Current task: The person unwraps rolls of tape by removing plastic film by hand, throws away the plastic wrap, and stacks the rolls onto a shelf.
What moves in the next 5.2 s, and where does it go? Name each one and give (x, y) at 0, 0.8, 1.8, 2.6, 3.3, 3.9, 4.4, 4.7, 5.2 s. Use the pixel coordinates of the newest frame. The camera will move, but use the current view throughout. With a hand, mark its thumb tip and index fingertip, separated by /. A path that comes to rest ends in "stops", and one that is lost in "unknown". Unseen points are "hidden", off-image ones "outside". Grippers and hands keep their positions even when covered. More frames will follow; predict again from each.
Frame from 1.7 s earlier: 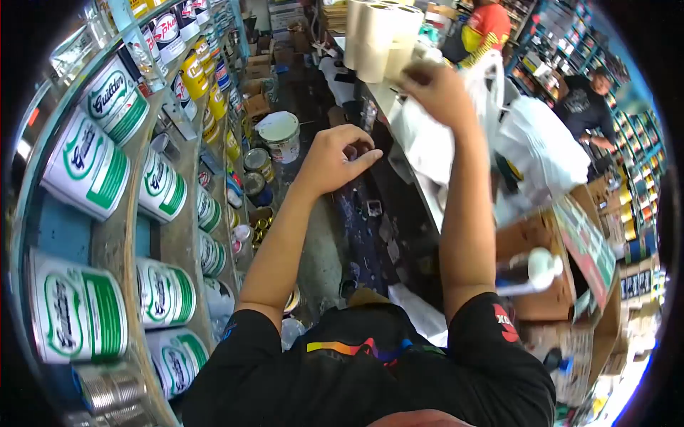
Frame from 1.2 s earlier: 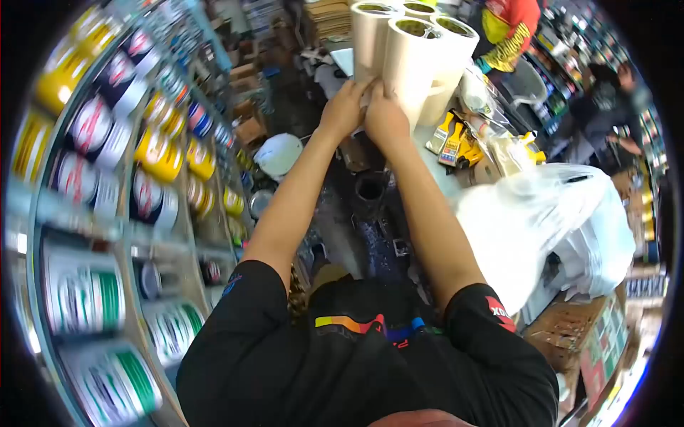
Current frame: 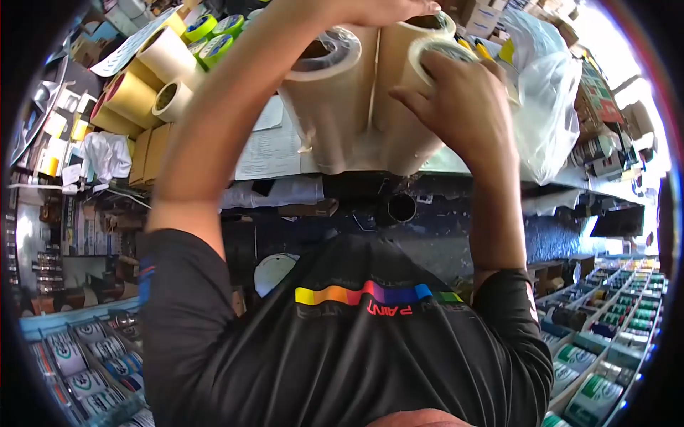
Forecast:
tall stack of cream masking tape rolls: (422, 112) (462, 156) (462, 145) (447, 121) (463, 130) (436, 116) (340, 154) (291, 151) (444, 110)
tall plastic-wrapped stack of cream tape rolls: (398, 53) (377, 51) stops
clear plastic wrap: (427, 91) (477, 129) (477, 91) (436, 152) (457, 109) (430, 159) (433, 225) (490, 196) (426, 202)
left hand: (423, 20)/(434, 1) (512, 44)/(496, 36) (510, 69)/(489, 80) (405, 120)/(398, 123) (454, 116)/(455, 81) (473, 143)/(405, 75) (228, 166)/(161, 87) (193, 221)/(142, 104) (463, 134)/(419, 86)
right hand: (405, 90)/(433, 86) (525, 162)/(522, 146) (479, 118)/(493, 91) (563, 113)/(533, 126) (503, 93)/(489, 94) (444, 157)/(447, 134) (496, 211)/(490, 208) (550, 218)/(546, 205) (447, 230)/(449, 215)

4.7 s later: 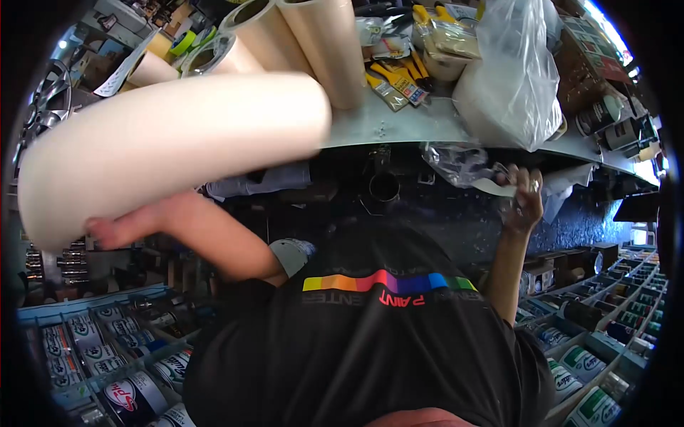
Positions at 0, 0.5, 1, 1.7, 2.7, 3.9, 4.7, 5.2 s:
tall stack of cream masking tape rolls: (171, 144) (348, 73) (338, 74) stops
stack of cream masking tape rolls: (222, 59) (222, 59) (237, 106) (185, 114) (199, 100) (204, 103) (204, 106) (214, 96)
clear plastic wrap: (462, 165) (401, 179) (419, 182) (222, 114) (216, 90) (221, 110) hidden hidden
clear plastic wrap: (214, 56) (214, 56) (238, 105) (185, 101) (201, 99) (210, 112) (210, 120) (233, 120)
left hand: (104, 190)/(88, 142) (377, 92)/(320, 57) (212, 55)/(198, 67) (163, 73)/(178, 85) (186, 58)/(185, 64) (195, 51)/(209, 46) (212, 45)/(222, 47) (195, 83)/(196, 72)
right hand: (532, 185)/(525, 170) (416, 205)/(419, 189) (431, 208)/(411, 160) (207, 106)/(187, 72) (199, 80)/(198, 59) (217, 101)/(199, 98) (200, 114)/(191, 110) (246, 152)/(234, 145)

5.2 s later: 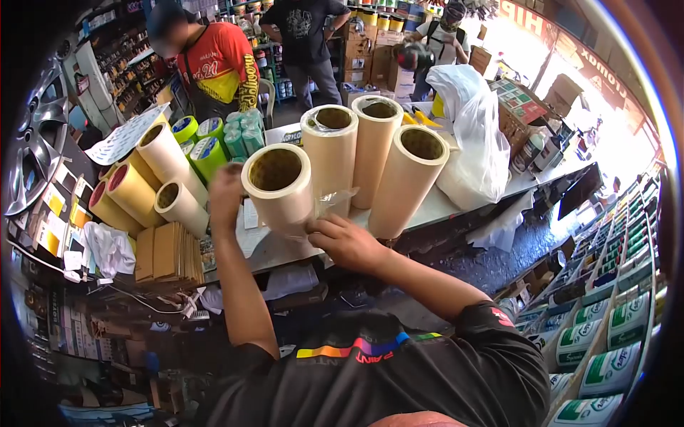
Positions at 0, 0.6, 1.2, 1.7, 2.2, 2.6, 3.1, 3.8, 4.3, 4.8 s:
stack of cream masking tape rolls: (282, 190) (276, 191) (288, 190) (278, 186) (277, 186) (267, 193) (273, 187) (250, 198) (249, 224) (252, 241)
clear plastic wrap: (305, 216) (298, 225) (313, 231) (303, 229) (304, 230) (299, 228) (307, 227) (304, 231) (309, 245) (312, 254)
left hand: (248, 173)/(238, 162) (298, 178)/(243, 151) (315, 189)/(253, 164) (307, 206)/(251, 170) (308, 198)/(260, 175) (289, 199)/(246, 174) (295, 203)/(262, 172) (256, 223)/(234, 194) (271, 261)/(238, 226) (273, 276)/(246, 237)
right hand: (326, 246)/(315, 240) (308, 260)/(309, 251) (312, 264)/(300, 252) (326, 235)/(322, 218) (318, 226)/(314, 212) (324, 226)/(311, 197) (319, 229)/(314, 214) (320, 222)/(323, 211) (321, 219)/(312, 216) (322, 195)/(329, 176)

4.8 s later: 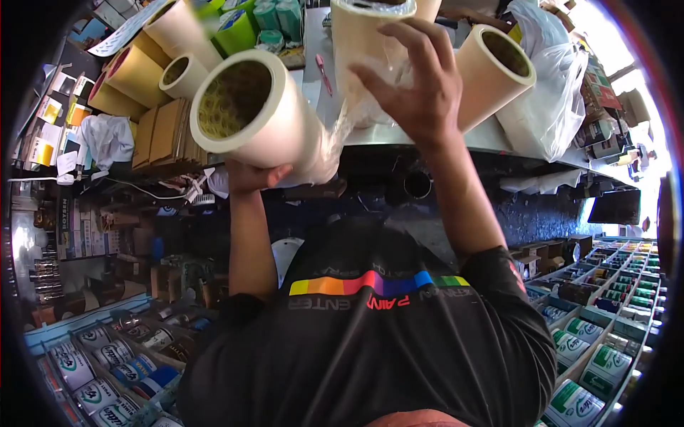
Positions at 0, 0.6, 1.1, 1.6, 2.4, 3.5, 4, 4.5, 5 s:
stack of cream masking tape rolls: (262, 117) (278, 75) (291, 71) (299, 67) (322, 85) (324, 76) (333, 84) (329, 81) (320, 71)
clear plastic wrap: (333, 141) (327, 140) (320, 137) (320, 134) (335, 139) (320, 143) (331, 150) (338, 143) (349, 140)
left hand: (280, 163)/(256, 113) (321, 103)/(256, 70) (320, 98)/(279, 57) (333, 103)/(284, 55) (279, 105)/(286, 118) (277, 119)/(294, 116) (317, 150)/(317, 136) (334, 155)/(326, 138) (361, 101)/(266, 45)
right hand: (363, 66)/(379, 43) (339, 157)/(340, 125) (326, 149)/(316, 139) (325, 152)/(316, 144) (332, 162)/(322, 149) (335, 149)/(339, 139) (345, 144)/(335, 134) (341, 140)/(341, 132) (363, 137)/(367, 103)

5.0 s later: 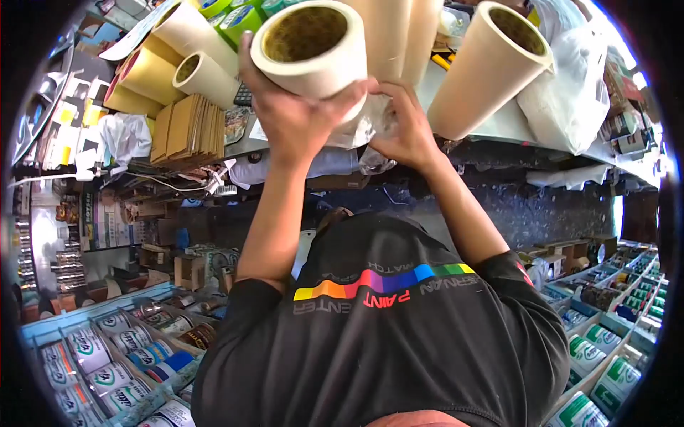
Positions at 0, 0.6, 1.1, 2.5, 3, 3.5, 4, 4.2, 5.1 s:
stack of cream masking tape rolls: (315, 59) (252, 99) (101, 178) (249, 208) (252, 186) (262, 193) (244, 146) (220, 113) (226, 109)
short stack of cream masking tape rolls: hidden hidden hidden hidden hidden hidden (346, 216) (373, 196) (395, 170)
tall plastic-wrapped stack of cream tape rolls: (387, 37) (372, 35) (374, 55) (374, 60) stops
clear plastic wrap: (358, 128) (342, 117) (172, 119) (359, 213) (323, 229) (325, 255) (394, 228) (422, 205) (431, 191)
left hand: (362, 86)/(259, 38) (231, 135)/(202, 46) (76, 253)/(45, 210) (190, 185)/(220, 133) (191, 174)/(233, 121) (198, 201)/(230, 142) (201, 161)/(204, 127) (208, 115)/(189, 102) (245, 120)/(190, 127)
right hand: (374, 126)/(375, 90) (382, 73)/(405, 38) (353, 16)/(367, 0) (410, 242)/(416, 238) (326, 223)/(288, 190) (332, 235)/(321, 224) (429, 212)/(400, 216) (449, 179)/(426, 181) (447, 164)/(441, 165)

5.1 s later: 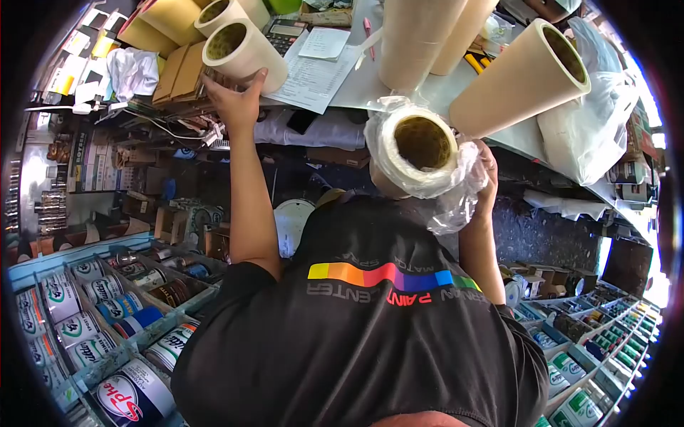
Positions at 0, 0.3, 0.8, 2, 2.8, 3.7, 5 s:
short stack of cream masking tape rolls: (415, 152) (387, 162) (365, 204) (398, 194) (382, 209) (363, 198) (389, 201)
clear plastic wrap: (447, 181) (424, 193) (405, 229) (429, 228) (412, 233) (412, 232) (425, 233)
left hand: (263, 71)/(204, 69) (352, 127)/(338, 116) (351, 157)/(352, 175) (387, 211)/(366, 200) (354, 195)/(355, 180) (337, 145)/(342, 135) (354, 123)/(345, 137)
right hand: (468, 158)/(461, 158) (437, 176)/(440, 171) (417, 226)/(427, 214) (425, 223)/(415, 151) (384, 199)/(376, 184) (465, 163)/(451, 173) (430, 201)/(444, 206)

